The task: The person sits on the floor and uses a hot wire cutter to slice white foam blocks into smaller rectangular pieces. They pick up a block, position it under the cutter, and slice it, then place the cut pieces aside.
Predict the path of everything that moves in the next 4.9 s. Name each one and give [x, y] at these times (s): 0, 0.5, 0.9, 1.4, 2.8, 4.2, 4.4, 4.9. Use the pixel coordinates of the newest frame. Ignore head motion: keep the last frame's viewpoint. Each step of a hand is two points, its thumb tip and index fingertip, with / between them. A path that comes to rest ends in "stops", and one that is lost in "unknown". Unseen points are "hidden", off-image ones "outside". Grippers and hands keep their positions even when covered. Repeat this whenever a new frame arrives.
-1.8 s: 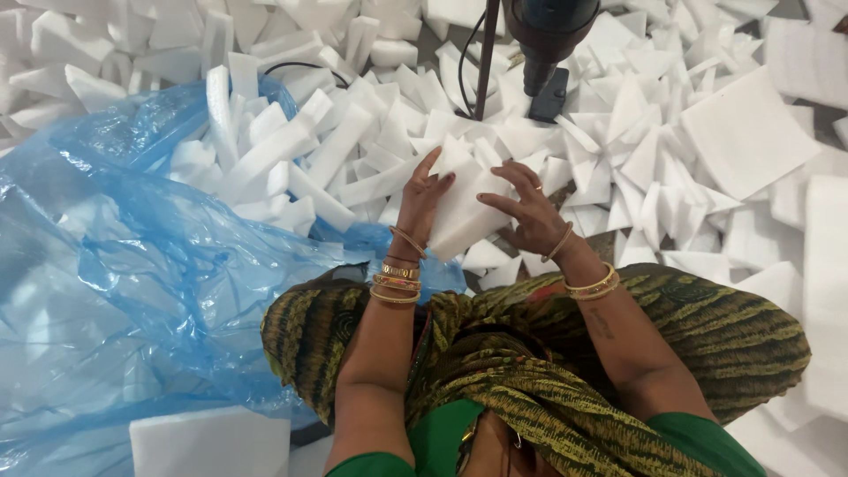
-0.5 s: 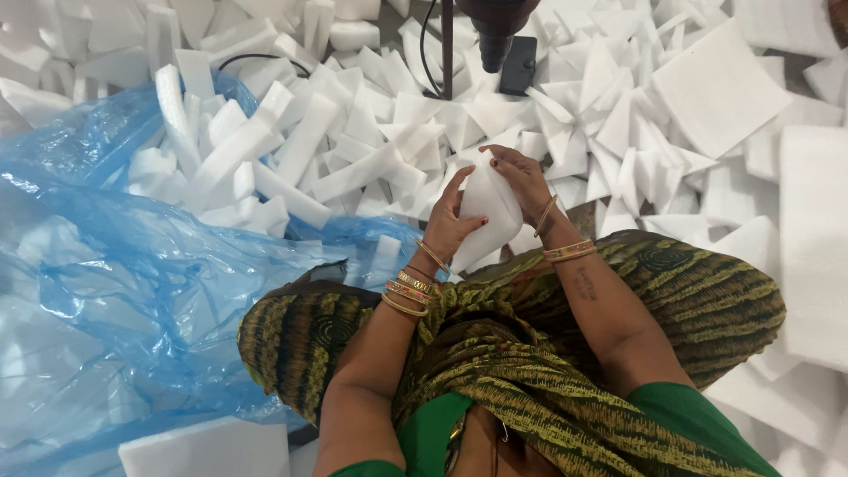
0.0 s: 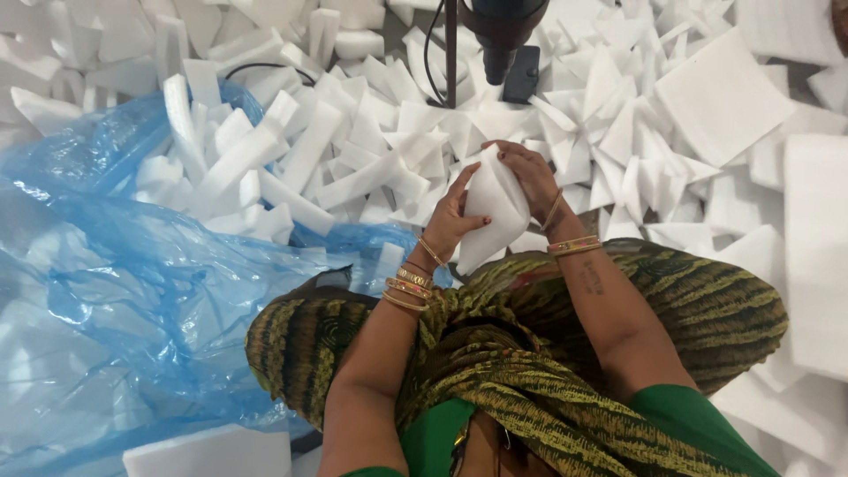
folded white foam piece: [492, 209] [476, 126] [486, 176] [494, 235] [452, 200] hidden hidden hidden
left hand: [490, 222]/[479, 162] [472, 125]/[465, 58] [482, 183]/[473, 124] [492, 245]/[488, 189] [450, 198]/[428, 154] [342, 146]/[322, 129] [372, 183]/[350, 164] [410, 192]/[389, 161]
right hand: [503, 156]/[486, 146] [490, 65]/[484, 56] [488, 112]/[467, 108] [494, 159]/[463, 161] [468, 204]/[465, 152] [483, 244]/[490, 228] [485, 252]/[492, 235] [478, 273]/[480, 236]

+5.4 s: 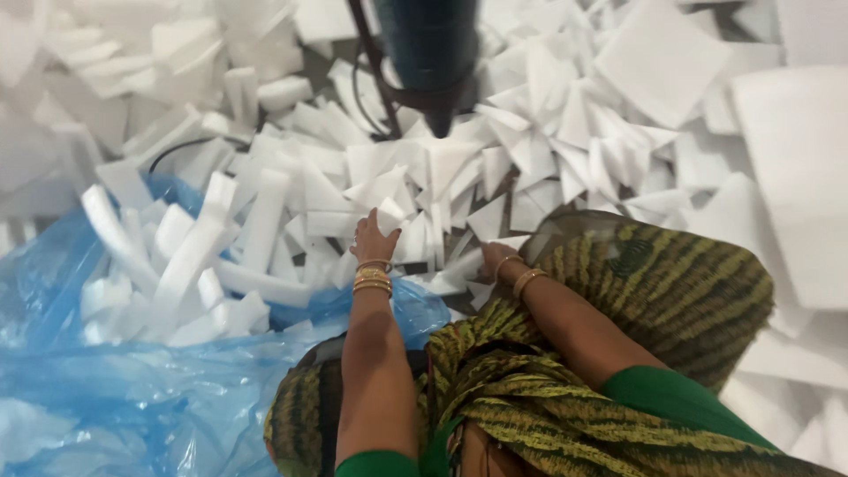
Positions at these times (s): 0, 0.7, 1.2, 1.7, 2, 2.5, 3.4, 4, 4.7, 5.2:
long white foam strip: hidden [438, 240] [425, 250] [424, 264] [426, 263] [432, 261] [438, 246] [448, 228] [449, 276] [403, 241]
white foam triangle: hidden [446, 188] [433, 228] [444, 216] [446, 217] [451, 226] [460, 207] [467, 179] [460, 230] [435, 230]
left hand: [400, 231]/[373, 207] [410, 201]/[413, 192] [423, 223]/[423, 209] [402, 221]/[407, 202] [410, 221]/[411, 202] [422, 222]/[410, 198] [410, 207]/[413, 179] [417, 176]/[416, 143] [418, 234]/[409, 202] [372, 231]/[376, 211]
right hand: [478, 272]/[481, 252] [453, 214]/[455, 200] [429, 233]/[422, 211] [459, 225]/[450, 193] [462, 223]/[451, 196] [468, 228]/[454, 204] [464, 203]/[447, 176] [472, 169]/[452, 140] [463, 224]/[445, 195] [453, 248]/[441, 242]

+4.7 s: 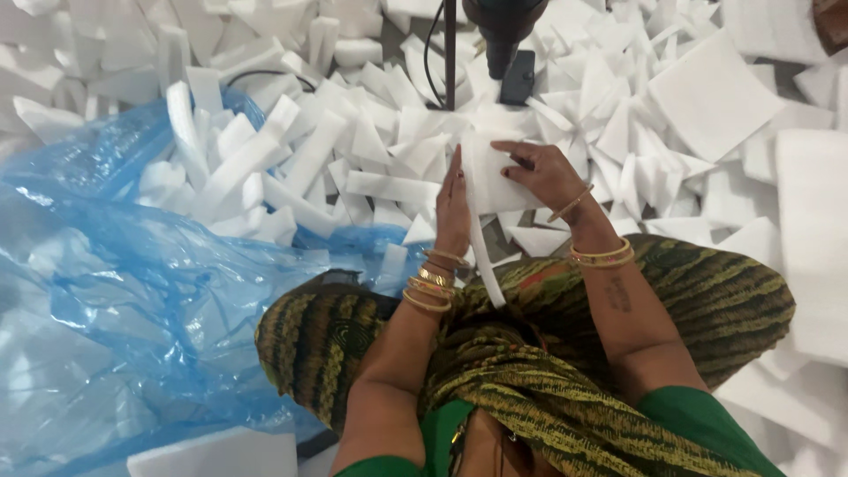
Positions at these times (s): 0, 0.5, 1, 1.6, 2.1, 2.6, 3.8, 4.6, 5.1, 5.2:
long white foam strip: [477, 223] [441, 189] [444, 214] [399, 199] [408, 208] [413, 220] [441, 214] [448, 219] [452, 222] [455, 222]
white foam triangle: [500, 179] [473, 186] hidden hidden hidden [429, 224] [467, 250] [475, 243] stops
white foam triangle: hidden hidden hidden hidden hidden [465, 188] [448, 213] [473, 188] stops
left hand: [461, 175]/[460, 148] [416, 175]/[421, 164] [423, 189]/[425, 179] [408, 222]/[371, 212] [417, 226]/[396, 199] [399, 205]/[374, 193] [441, 201]/[439, 182] [448, 191]/[436, 166] [456, 196]/[440, 166] [457, 196]/[441, 166]
right hand: [504, 174]/[494, 145] [486, 203]/[478, 191] [447, 222]/[444, 200] [452, 231]/[450, 198] [451, 231]/[460, 217] [475, 192]/[480, 163] [455, 227]/[450, 194] [481, 186]/[477, 161] stops

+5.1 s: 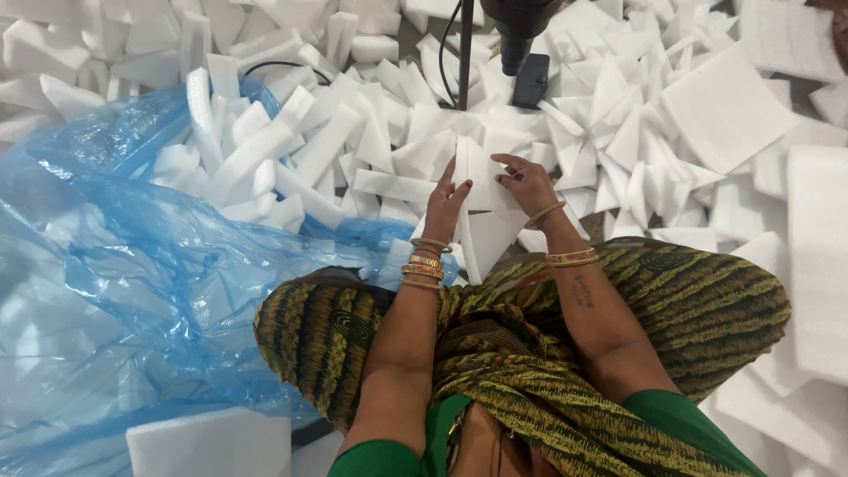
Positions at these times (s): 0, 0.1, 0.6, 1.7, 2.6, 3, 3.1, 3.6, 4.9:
long white foam strip: [464, 212] [466, 212] [485, 185] [485, 224] [506, 203] [537, 161] [536, 164] [495, 213] [484, 156]
white foam triangle: [490, 236] [491, 236] [513, 215] [520, 247] [483, 164] [508, 140] [506, 143] hidden hidden
white foam triangle: [490, 182] [491, 181] [515, 158] [505, 185] [494, 192] [489, 195] [488, 197] [515, 189] [510, 129]
left hand: [469, 185]/[455, 156] [470, 186]/[456, 156] [480, 146]/[481, 130] [469, 188]/[472, 160] [492, 202]/[520, 195] [453, 184]/[460, 173] [463, 187]/[449, 163] [492, 204]/[477, 162] [480, 126]/[479, 101]
right hand: [498, 178]/[494, 157] [499, 178]/[495, 155] [524, 153]/[514, 131] [513, 179]/[501, 154] [552, 151]/[533, 123] [565, 134]/[569, 106] [557, 133]/[568, 109] [513, 162]/[505, 149] [509, 101]/[494, 96]

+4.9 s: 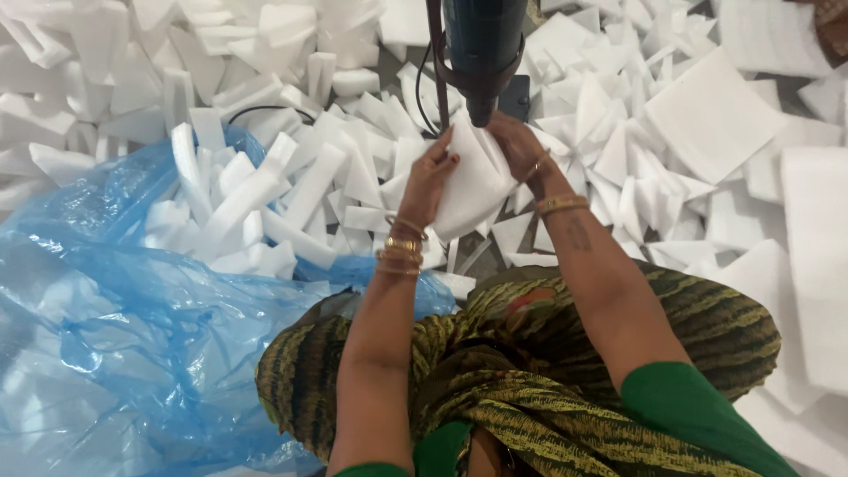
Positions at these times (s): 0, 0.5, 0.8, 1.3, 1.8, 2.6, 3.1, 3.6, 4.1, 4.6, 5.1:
long white foam strip: [466, 186] [472, 191] [481, 224] [491, 255] [495, 251] [440, 236] [466, 232] [476, 239] [481, 230] [456, 158] [479, 213]
white foam triangle: [490, 156] hidden hidden hidden hidden hidden [488, 207] [501, 216] [507, 209] hidden hidden
left hand: [458, 157]/[456, 129] [462, 171]/[457, 143] [472, 208]/[466, 179] [485, 234]/[481, 199] [489, 239]/[489, 201] [412, 199]/[403, 175] [463, 232]/[452, 183] [475, 234]/[468, 193] [477, 217]/[475, 181] [447, 128]/[449, 100] [471, 195]/[466, 162]
right hand: [486, 129]/[470, 123] [482, 138]/[465, 127] [488, 180]/[471, 157] [496, 190]/[473, 174] [537, 168]/[498, 146] [463, 266]/[445, 222] [498, 189]/[487, 172] [496, 192]/[483, 179] [503, 177]/[486, 167] [472, 113]/[464, 101] [491, 146]/[461, 150]

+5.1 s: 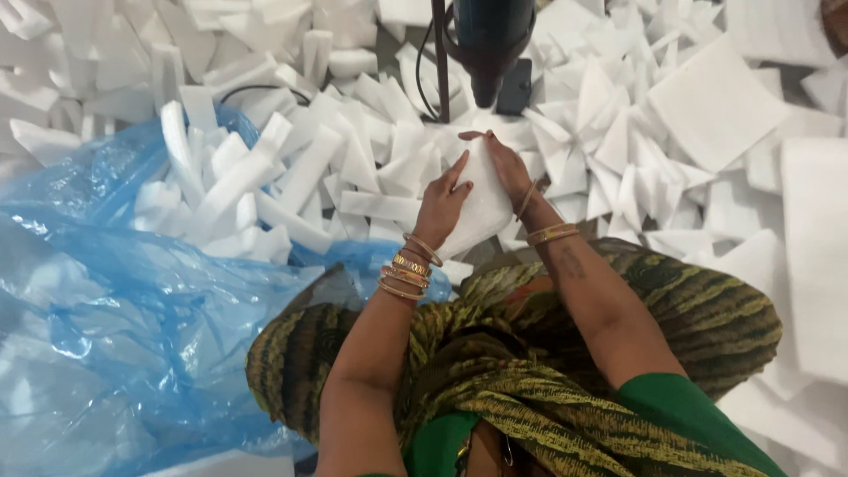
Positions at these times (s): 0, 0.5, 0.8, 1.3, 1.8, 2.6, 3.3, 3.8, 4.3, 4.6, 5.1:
long white foam strip: [477, 201] [488, 255] [492, 261] [486, 246] [486, 239] [488, 215] [483, 241] [481, 241] hidden hidden hidden
left hand: [469, 184]/[465, 150] [482, 240]/[480, 205] [489, 246]/[490, 210] [482, 231]/[485, 193] [480, 225]/[475, 183] [480, 192]/[481, 159] [481, 224]/[471, 178] [470, 268]/[469, 214] [290, 2]/outside [330, 154]/[306, 138] [401, 229]/[390, 205]
right hand: [491, 133]/[461, 137] [496, 168]/[457, 173] [507, 160]/[463, 166] [528, 155]/[483, 180] [521, 148]/[490, 177] [519, 111]/[471, 128] [520, 153]/[471, 152] [502, 187]/[495, 179] [496, 202]/[493, 201] [506, 204]/[504, 201] [520, 224]/[529, 216]

